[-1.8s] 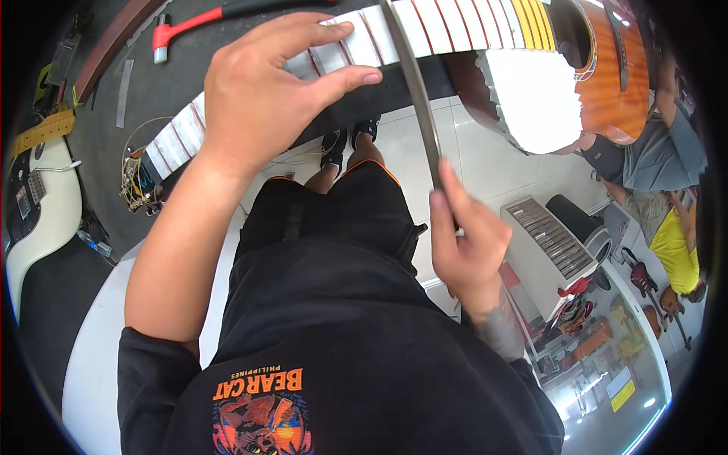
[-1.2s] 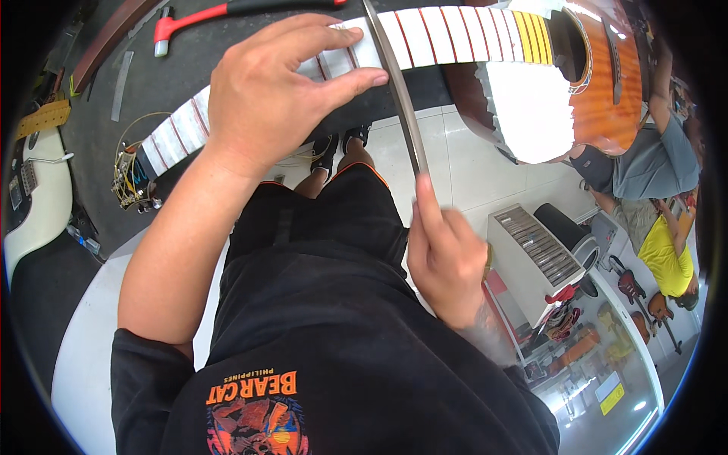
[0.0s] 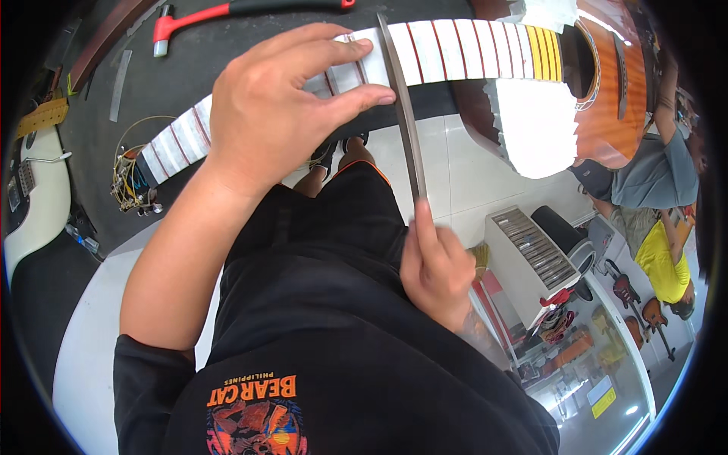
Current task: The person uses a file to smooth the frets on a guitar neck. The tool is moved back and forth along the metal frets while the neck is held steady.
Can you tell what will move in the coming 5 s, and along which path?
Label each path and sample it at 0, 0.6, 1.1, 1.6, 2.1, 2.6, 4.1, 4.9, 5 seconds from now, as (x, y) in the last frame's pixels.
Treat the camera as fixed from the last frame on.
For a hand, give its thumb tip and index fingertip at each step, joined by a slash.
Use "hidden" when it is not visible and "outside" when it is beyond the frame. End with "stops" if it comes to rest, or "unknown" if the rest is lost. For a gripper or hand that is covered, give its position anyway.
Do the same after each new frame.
long metal file: (411, 136) (408, 115) (411, 137) (437, 105) (415, 166) (384, 38) (395, 89) (439, 49) (473, 118)
right hand: (412, 222)/(416, 185) (415, 207)/(415, 166) (416, 221)/(420, 184) (430, 199)/(442, 158) (422, 249)/(429, 221) (397, 132)/(394, 83) (408, 182)/(407, 139) (437, 146)/(450, 94) (455, 202)/(476, 162)

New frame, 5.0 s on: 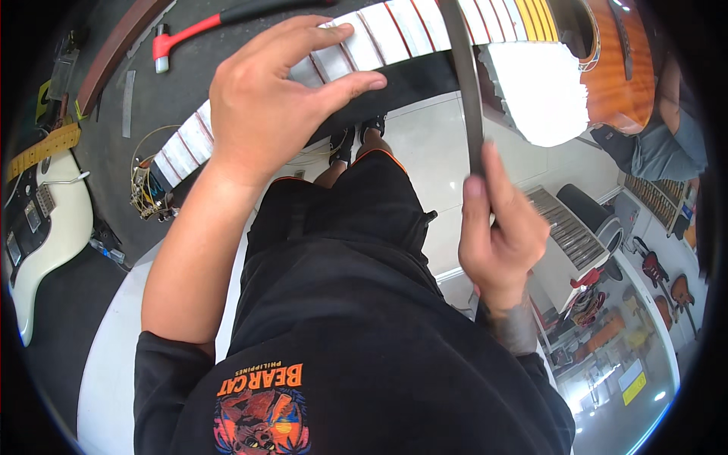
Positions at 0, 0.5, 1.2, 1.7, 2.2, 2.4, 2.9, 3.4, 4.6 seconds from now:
long metal file: (469, 86) (436, 126) (405, 32) (435, 103) (441, 131) (411, 45) (458, 94) (440, 123) (394, 8)
left hand: (361, 78)/(338, 30) (382, 64)/outside (388, 64)/(371, 22) (387, 69)/(377, 22) (387, 68)/(377, 22) (387, 68)/(380, 21) (388, 70)/(378, 23) (391, 72)/(389, 32) (390, 70)/(389, 36)
right hand: (464, 176)/(476, 130) (450, 217)/(456, 185) (435, 137)/(426, 82) (448, 190)/(446, 151) (448, 210)/(450, 174) (438, 147)/(431, 97) (463, 195)/(468, 157) (453, 213)/(458, 180) (427, 108)/(420, 58)

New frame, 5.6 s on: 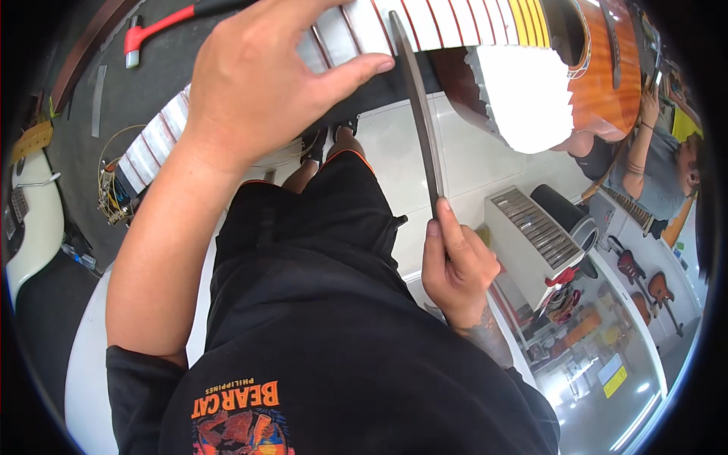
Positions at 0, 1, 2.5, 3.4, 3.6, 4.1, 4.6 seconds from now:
long metal file: (427, 134) (418, 125) (382, 28) (417, 123) (417, 112) (425, 144) (419, 125)
left hand: (368, 65)/(346, 5) (370, 66)/(354, 1) (360, 63)/(347, 0) (367, 64)/(357, 6) stops
right hand: (430, 220)/(440, 190) (421, 203)/(423, 170) (409, 144)/(402, 85) (426, 209)/(428, 175) (425, 203)/(426, 164) (429, 225)/(431, 191) (425, 209)/(428, 172)

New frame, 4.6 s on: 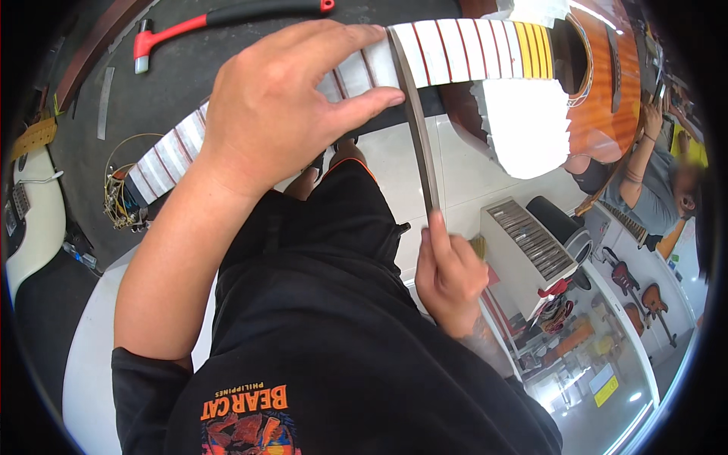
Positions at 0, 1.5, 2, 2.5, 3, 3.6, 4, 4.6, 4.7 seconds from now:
long metal file: (422, 148) (379, 70) (396, 170) (392, 155) (374, 85) (364, 27) (418, 148) (383, 177) (385, 179)
left hand: (376, 93)/(371, 35) (351, 97)/(355, 29) (346, 101)/(355, 31) (345, 101)/(352, 31) (343, 97)/(346, 28) (344, 98)/(341, 27) (349, 96)/(347, 23) (334, 85)/(336, 17) (333, 88)/(337, 19)
right hand: (424, 227)/(428, 195) (399, 170)/(404, 113) (414, 251)/(424, 215) (411, 241)/(420, 201) (396, 187)/(407, 134) (384, 136)/(393, 76) (430, 238)/(437, 199) (400, 262)/(413, 229) (401, 261)/(414, 228)

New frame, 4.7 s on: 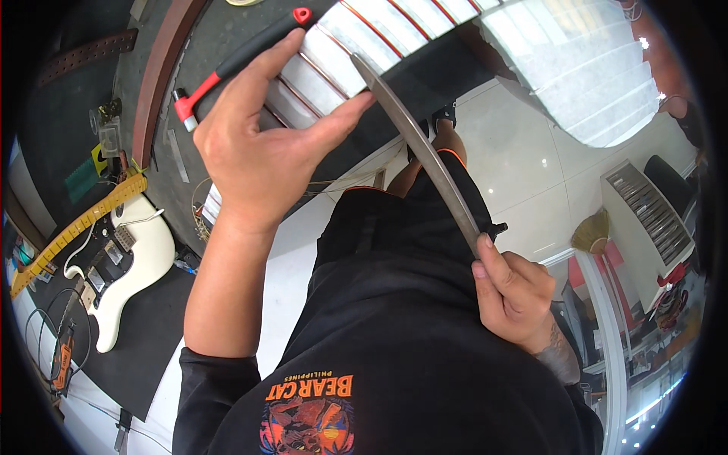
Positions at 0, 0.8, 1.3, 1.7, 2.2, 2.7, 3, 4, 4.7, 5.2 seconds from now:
long metal file: (439, 174) (428, 152) (406, 61) (465, 153) (416, 94) (472, 163) (341, 32) (466, 150) (393, 67) (471, 129)
left hand: (340, 96)/(296, 34) (351, 101)/(303, 40) (359, 100)/(300, 39) (369, 92)/(312, 31) (371, 94)/(315, 35) (373, 98)/(318, 37) (364, 99)/(309, 40) (372, 97)/(318, 35) stops
right hand: (473, 265)/(472, 232) (470, 247)/(464, 204) (473, 176)/(456, 112) (494, 255)/(494, 223) (466, 199)/(449, 149) (492, 252)/(489, 217) (410, 124)/(375, 62) (489, 244)/(482, 208) (453, 171)/(429, 117) (499, 236)/(499, 197)

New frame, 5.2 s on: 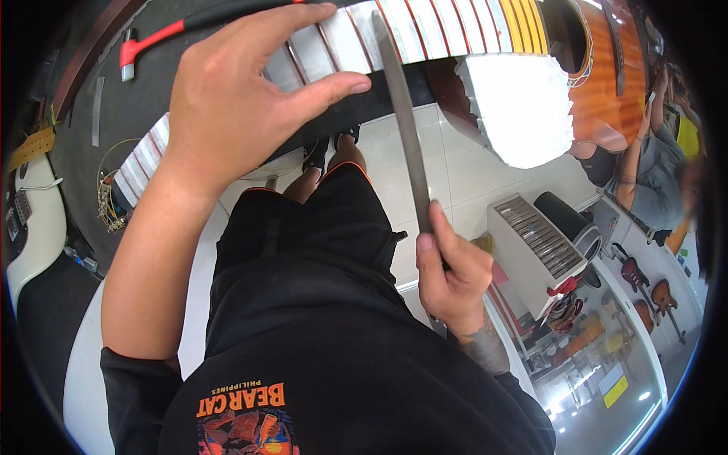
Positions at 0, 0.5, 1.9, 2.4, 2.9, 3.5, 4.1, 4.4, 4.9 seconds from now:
long metal file: (409, 139) (382, 126) (423, 146) (436, 140) (403, 52) (430, 36) (435, 167) (419, 167) (377, 44)
left hand: (345, 84)/(333, 14) (341, 83)/(328, 13) (362, 83)/(336, 12) (368, 80)/(343, 14) (360, 74)/(328, 25) (359, 74)/(328, 22) (357, 79)/(324, 17) (361, 80)/(323, 17) (353, 78)/(330, 11)
right hand: (419, 234)/(428, 198) (399, 218)/(401, 177) (423, 242)/(424, 208) (429, 229)/(430, 196) (421, 173)/(417, 121) (436, 158)/(440, 103) (434, 253)/(439, 228) (428, 255)/(431, 230) (402, 151)/(391, 96)

